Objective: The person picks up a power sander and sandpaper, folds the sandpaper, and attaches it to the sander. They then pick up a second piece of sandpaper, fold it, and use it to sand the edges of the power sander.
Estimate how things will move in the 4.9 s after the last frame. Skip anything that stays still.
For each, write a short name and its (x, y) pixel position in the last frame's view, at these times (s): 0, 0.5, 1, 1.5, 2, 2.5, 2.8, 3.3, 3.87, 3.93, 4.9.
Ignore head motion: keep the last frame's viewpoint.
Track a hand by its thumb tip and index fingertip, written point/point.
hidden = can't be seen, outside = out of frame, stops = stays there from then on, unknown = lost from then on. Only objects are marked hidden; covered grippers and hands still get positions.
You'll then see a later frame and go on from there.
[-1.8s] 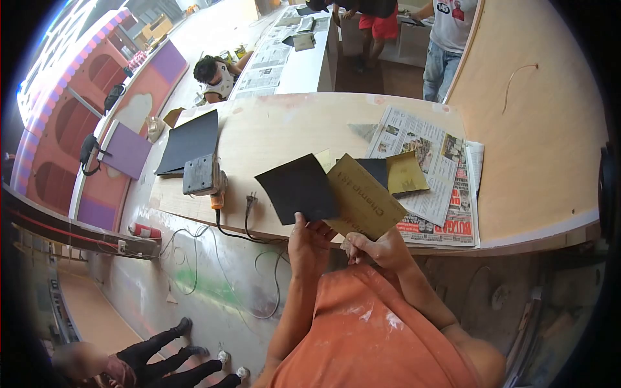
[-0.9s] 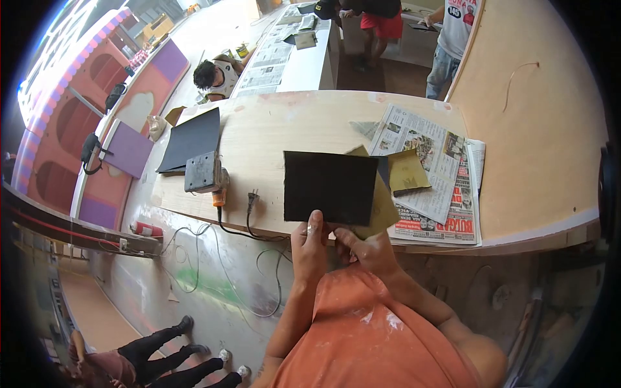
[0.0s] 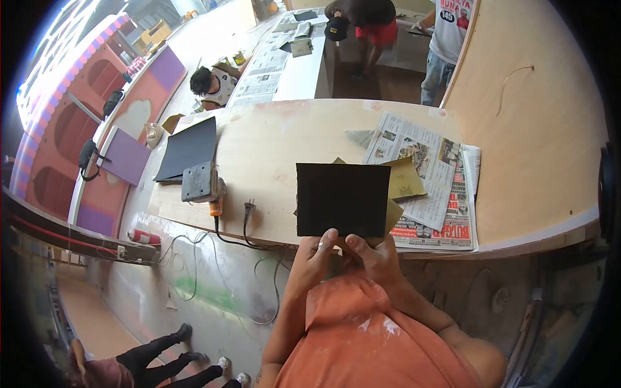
grey and orange power sander: (203, 185) (203, 185) (203, 185) (203, 185) (203, 185) (203, 185) (202, 185) (216, 189) (214, 192) (213, 193) (214, 197)
sandpaper piece with printed tan backing: (390, 210) (391, 204) (348, 233) (344, 236) (363, 178) (386, 145) (313, 176) (198, 141) (200, 146) (198, 147) (194, 152)
black sandpaper piece: (343, 200) (340, 197) (325, 184) (326, 185) (277, 190) (301, 174) stops
left hand: (332, 229)/(337, 256) (303, 227)/(319, 230) (292, 218)/(309, 228) (298, 220)/(317, 228) (254, 216)/(255, 213) (247, 210)/(238, 201) (179, 176)/(174, 173) (192, 179)/(192, 172) (187, 178)/(191, 172) (185, 177)/(190, 173) (183, 180)/(189, 178)
right hand: (349, 236)/(348, 235) (352, 230)/(351, 237) (329, 247)/(326, 251) (323, 257)/(321, 257) (360, 202)/(362, 204) (399, 159)/(400, 149) (325, 162)/(323, 154) (204, 156)/(205, 149) (206, 163)/(214, 163) (207, 164)/(214, 166) (211, 161)/(213, 169)

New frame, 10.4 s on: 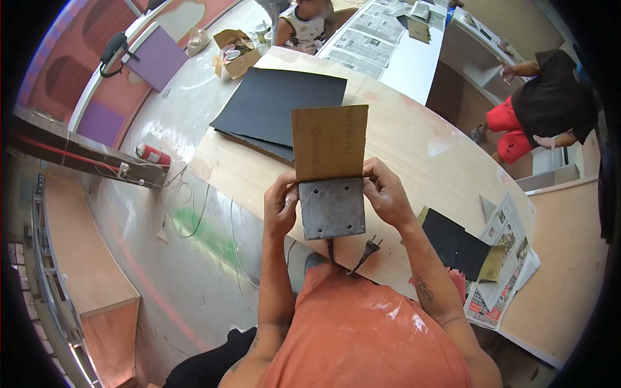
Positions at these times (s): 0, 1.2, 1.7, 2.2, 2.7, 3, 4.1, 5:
sandpaper piece with printed tan backing: (330, 143) (330, 142) (330, 143) (328, 142) (324, 142) (325, 141) (341, 152) (381, 162)
left hand: (294, 188)/(303, 176) (306, 191)/(305, 180) (295, 182)/(302, 181) (294, 183)/(299, 178) (293, 188)/(298, 179) (293, 190)/(299, 181) (303, 187)/(305, 173) (332, 174)/(333, 175)
right hand: (364, 180)/(360, 178) (358, 183)/(358, 178) (356, 183)/(357, 180) (358, 181)/(357, 181) (365, 185)/(358, 179) (365, 185)/(362, 180) (361, 208)/(369, 206) (374, 215)/(375, 217)

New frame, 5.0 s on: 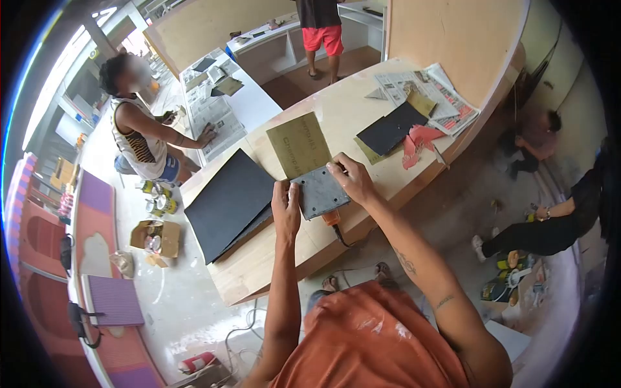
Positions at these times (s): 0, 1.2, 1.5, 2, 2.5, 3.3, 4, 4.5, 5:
sandpaper piece with printed tan backing: (299, 145) (307, 143) (308, 141) stops
right hand: (332, 165)/(335, 167) (341, 168)/(341, 167) stops

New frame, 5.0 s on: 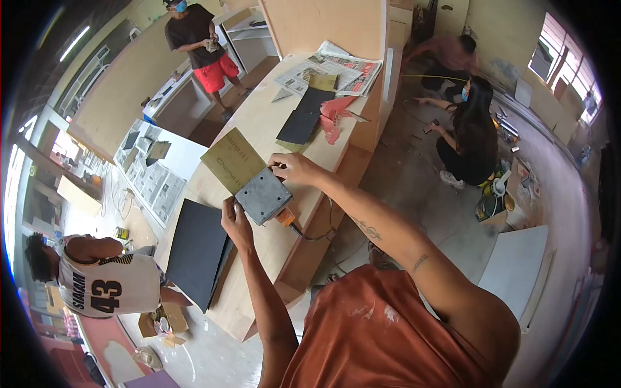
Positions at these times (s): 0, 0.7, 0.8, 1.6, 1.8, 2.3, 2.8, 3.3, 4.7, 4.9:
sandpaper piece with printed tan backing: (234, 160) (235, 159) (234, 159) (233, 160) (233, 160) (234, 158) (233, 160) (232, 161) (236, 159) (250, 173)
left hand: (238, 202)/(239, 197) (236, 200)/(239, 197) (236, 200)/(239, 198) (233, 204)/(238, 197) (233, 204)/(239, 197) (237, 201)/(239, 197) (236, 201)/(240, 197) (242, 197)/(241, 197) (242, 192)/(243, 179) (242, 196)/(242, 180)
right hand: (272, 170)/(271, 169) (274, 170)/(272, 168) (274, 170)/(272, 168) (275, 166)/(273, 171) (278, 168)/(273, 171) (274, 166)/(273, 170) (269, 173)/(272, 170) (267, 172)/(272, 171) (266, 167)/(264, 155) (266, 175)/(255, 166)

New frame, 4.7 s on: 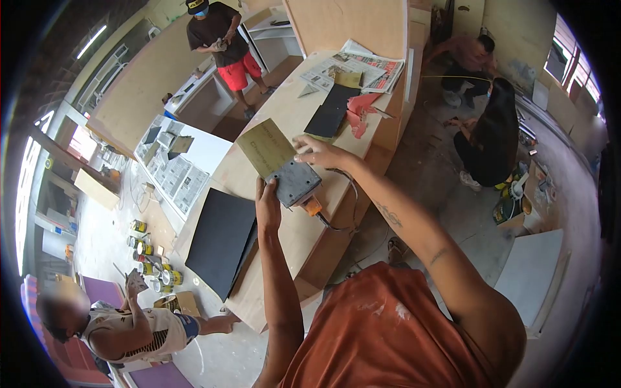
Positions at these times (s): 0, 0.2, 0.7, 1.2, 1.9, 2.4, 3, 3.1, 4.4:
grey and orange power sander: (296, 184) (296, 188) (300, 199) (301, 186) (300, 190) stops
sandpaper piece with printed tan backing: (266, 147) (280, 160) (298, 185) (291, 174) (287, 174) stops
left hand: (272, 180)/(272, 167) (271, 184)/(271, 168) (298, 220)/(280, 183) (282, 195)/(284, 173) (276, 182)/(279, 178) (280, 182)/(281, 177) (278, 184)/(276, 180) (279, 183)/(276, 179) (275, 188)/(278, 181)
right hand: (296, 156)/(294, 145) (296, 162)/(286, 154) (334, 181)/(301, 180) (317, 177)/(299, 171) (299, 166)/(290, 168) (298, 167)/(292, 167) (297, 166)/(293, 165) (294, 168)/(290, 166) (295, 170)/(289, 170)

